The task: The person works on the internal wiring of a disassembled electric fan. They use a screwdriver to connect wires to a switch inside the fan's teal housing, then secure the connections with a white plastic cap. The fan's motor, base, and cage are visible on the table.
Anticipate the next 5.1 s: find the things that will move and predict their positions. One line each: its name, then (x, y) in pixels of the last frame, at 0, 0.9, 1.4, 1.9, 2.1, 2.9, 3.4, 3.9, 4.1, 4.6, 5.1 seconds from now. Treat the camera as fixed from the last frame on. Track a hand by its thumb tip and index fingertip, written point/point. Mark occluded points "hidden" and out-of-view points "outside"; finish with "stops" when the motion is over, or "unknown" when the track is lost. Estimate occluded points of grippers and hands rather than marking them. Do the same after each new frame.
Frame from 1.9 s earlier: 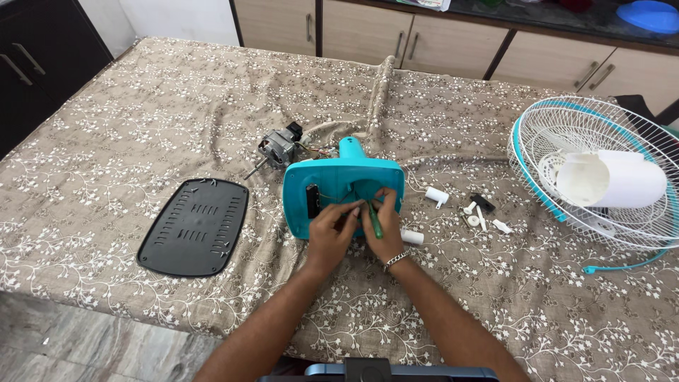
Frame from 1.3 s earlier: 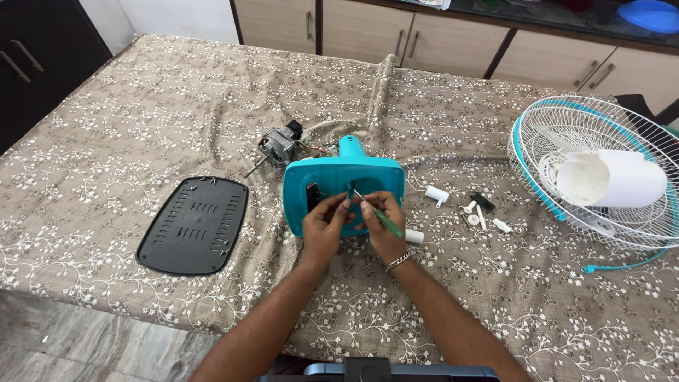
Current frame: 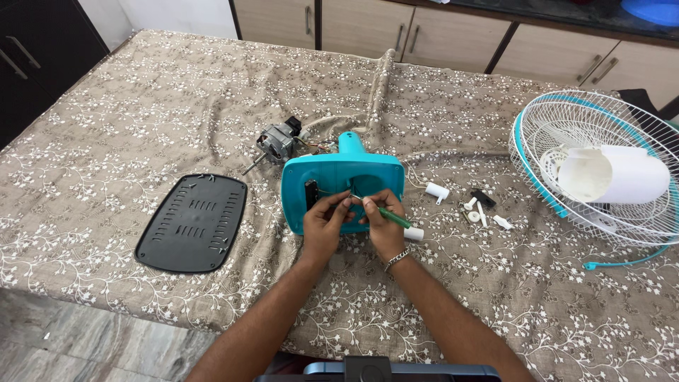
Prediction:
green-handled screwdriver: (385, 213) (385, 212) (389, 213) (384, 214) (383, 214) (382, 216) (382, 215) (382, 214) (392, 212) (428, 181) (418, 196)
right hand: (367, 199)/(369, 201) (371, 198)/(370, 201) (375, 197)/(375, 201) (367, 200)/(367, 204) (366, 201)/(366, 204) (365, 202)/(366, 206) (364, 202)/(366, 205) (366, 201)/(366, 203) (382, 198)/(376, 199) (419, 178)/(423, 174) (418, 173)/(425, 167)

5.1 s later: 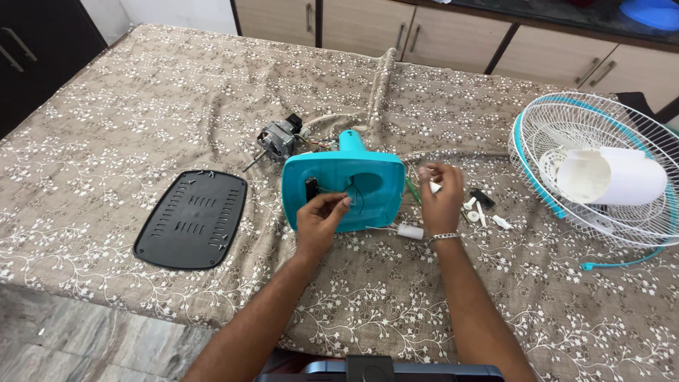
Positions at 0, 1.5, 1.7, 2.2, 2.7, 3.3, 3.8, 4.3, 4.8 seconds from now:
right hand: (420, 174)/(427, 167) (353, 205)/(355, 198) (354, 207)/(357, 200) (356, 202)/(358, 198) (357, 201)/(358, 199) (362, 201)/(363, 197) (359, 204)/(362, 200) stops

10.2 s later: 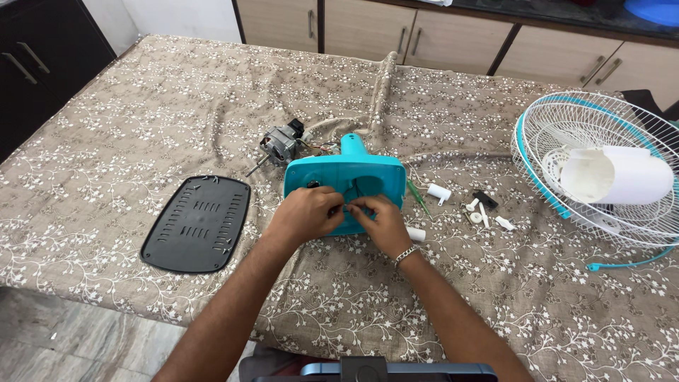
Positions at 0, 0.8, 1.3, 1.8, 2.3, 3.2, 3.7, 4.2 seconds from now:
left hand: (340, 211)/(338, 206) (330, 205)/(332, 199) (365, 228)/(362, 210) (352, 205)/(353, 200) (345, 203)/(346, 199) (345, 200)/(348, 196) (348, 202)/(349, 196) (342, 208)/(351, 196)
right hand: (351, 210)/(351, 205) (350, 210)/(353, 204) (368, 193)/(373, 191) (361, 199)/(357, 188) (352, 207)/(353, 194) (354, 211)/(358, 203) (355, 204)/(357, 197) (357, 205)/(358, 200)

